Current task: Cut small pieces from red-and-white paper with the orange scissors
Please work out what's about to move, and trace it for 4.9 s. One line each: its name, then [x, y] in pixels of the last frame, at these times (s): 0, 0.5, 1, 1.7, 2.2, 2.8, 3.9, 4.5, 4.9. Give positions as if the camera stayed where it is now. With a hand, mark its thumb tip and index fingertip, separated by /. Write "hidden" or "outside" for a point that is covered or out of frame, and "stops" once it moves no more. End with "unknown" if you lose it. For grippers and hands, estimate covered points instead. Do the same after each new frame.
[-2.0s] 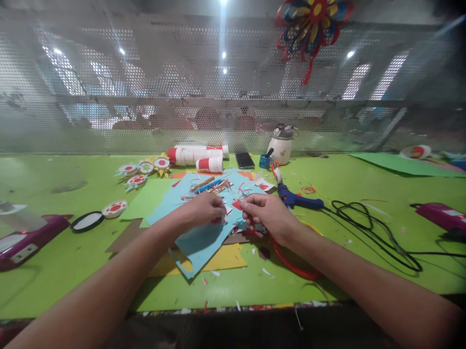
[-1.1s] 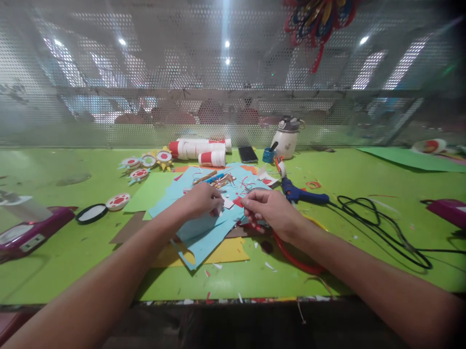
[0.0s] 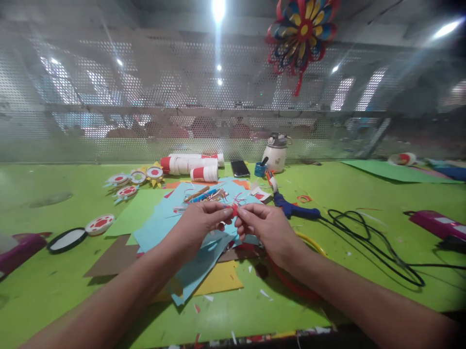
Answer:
small red-and-white paper cutting: [235, 210] [232, 213] [233, 212] [232, 219] [228, 220] [232, 215] stops
left hand: [236, 212]/[235, 217] [234, 214]/[233, 223] [235, 214]/[236, 222] [235, 214]/[230, 221] [233, 214]/[226, 219] [231, 208]/[235, 220] [236, 215]/[236, 227] [237, 218]/[235, 229] [233, 217]/[230, 227]
right hand: [235, 210]/[235, 220] [232, 212]/[235, 224] [233, 214]/[238, 223] [232, 219]/[236, 230] [236, 226]/[227, 222] [238, 215]/[235, 219] [236, 214]/[236, 218] [240, 216]/[237, 225] [239, 216]/[235, 219]

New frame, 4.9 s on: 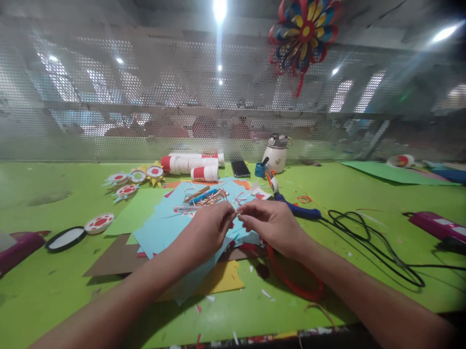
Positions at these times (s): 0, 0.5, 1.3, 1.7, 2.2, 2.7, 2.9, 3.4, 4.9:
right hand: [241, 216]/[236, 219] [241, 214]/[240, 220] [243, 219]/[241, 225] [242, 219]/[242, 227] [241, 218]/[239, 224] [241, 222]/[239, 231] [241, 218]/[239, 225] [244, 206]/[242, 215] [242, 214]/[242, 218]

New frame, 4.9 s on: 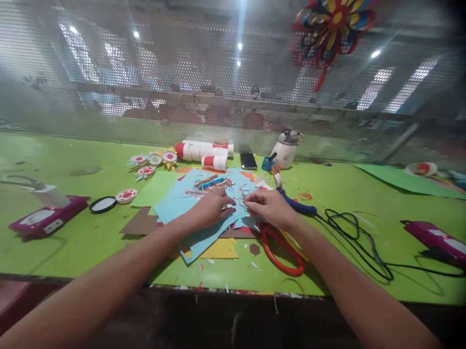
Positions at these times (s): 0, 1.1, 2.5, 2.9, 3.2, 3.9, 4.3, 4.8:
small red-and-white paper cutting: hidden [223, 192] [204, 183] [215, 189] [215, 185] [193, 178] [206, 182] [207, 184]
left hand: [233, 208]/[236, 207] [223, 194]/[224, 191] [208, 180]/[207, 182] [217, 179]/[220, 189] [215, 182]/[216, 186] [196, 173]/[195, 170] [204, 177]/[206, 176] [206, 179]/[208, 179]
right hand: [243, 202]/[243, 205] [243, 200]/[243, 203] [215, 206]/[216, 203] [216, 190]/[217, 192] [218, 182]/[219, 182] [222, 214]/[218, 208] [229, 204]/[229, 199] [217, 219]/[216, 213]

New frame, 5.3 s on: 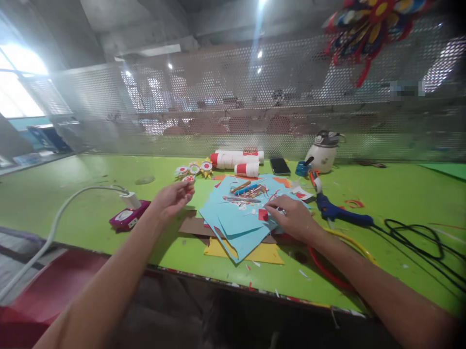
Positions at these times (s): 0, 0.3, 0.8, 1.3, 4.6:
small red-and-white paper cutting: [189, 187] [181, 199] [194, 202] stops
left hand: [190, 184]/[192, 182] [183, 188]/[185, 188] [194, 180]/[200, 189] [186, 177]/[191, 182] [240, 184]/[236, 179]
right hand: [265, 208]/[266, 210] [264, 208]/[266, 211] [264, 211]/[263, 217] [265, 211]/[262, 217] [251, 163]/[251, 160]

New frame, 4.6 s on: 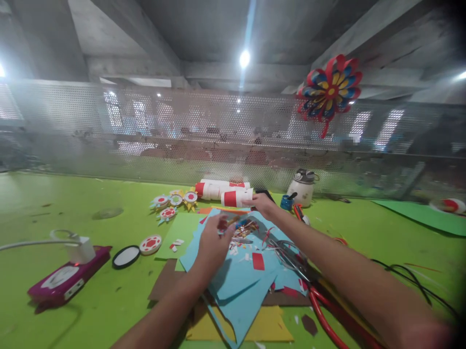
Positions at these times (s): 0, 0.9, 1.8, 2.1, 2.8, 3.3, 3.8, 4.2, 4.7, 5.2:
short stack of paper cups: [237, 198] [284, 215] [245, 203] stops
red-and-white paper cup: hidden [234, 225] [262, 277] [264, 268] [265, 265] [282, 267] [279, 266] [264, 236] [241, 227] [250, 233]
orange-and-yellow-handled scissors: [311, 284] [311, 284] [311, 284] [311, 284] [311, 284] [311, 284] [311, 284] [311, 284] [311, 284] [325, 298]
left hand: [234, 226]/[229, 218] [227, 216]/[236, 218] [263, 272]/[262, 254] [263, 267]/[262, 244] [265, 274]/[263, 239] [275, 262]/[269, 245] [266, 254]/[272, 251] [265, 220]/[271, 220] [239, 214]/[245, 218] [250, 222]/[257, 221]
right hand: [242, 197]/[241, 194] [291, 218]/[288, 217] [256, 191]/[256, 189] [271, 216]/[268, 214] [283, 273]/[273, 247] [299, 265]/[283, 254] [299, 267]/[284, 253] [288, 262]/[279, 243] [307, 254]/[298, 252] [333, 307]/[323, 286]

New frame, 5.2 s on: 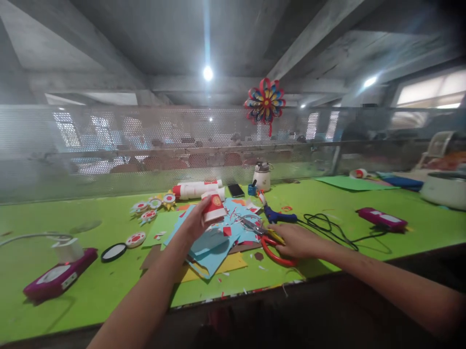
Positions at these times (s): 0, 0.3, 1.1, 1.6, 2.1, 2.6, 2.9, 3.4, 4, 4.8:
red-and-white paper cup: [213, 207] [211, 207] [207, 197] [208, 199] [207, 199] [209, 200] [211, 200] stops
orange-and-yellow-handled scissors: [267, 238] [267, 238] [269, 236] [240, 230] [238, 227] [242, 230] [242, 230] [238, 229] [239, 230] [241, 231]
left hand: [212, 198]/[218, 199] [209, 198]/[215, 198] [198, 193]/[202, 188] [199, 193]/[207, 189] [199, 193]/[207, 190] [201, 194]/[209, 190] stops
right hand: [273, 243]/[269, 234] [272, 241]/[268, 235] [263, 245]/[259, 240] [230, 231]/[233, 232] [230, 230]/[228, 226] [231, 230]/[228, 229] [232, 231]/[229, 233] [229, 228]/[231, 237] [230, 230]/[230, 237] [232, 233]/[229, 235]

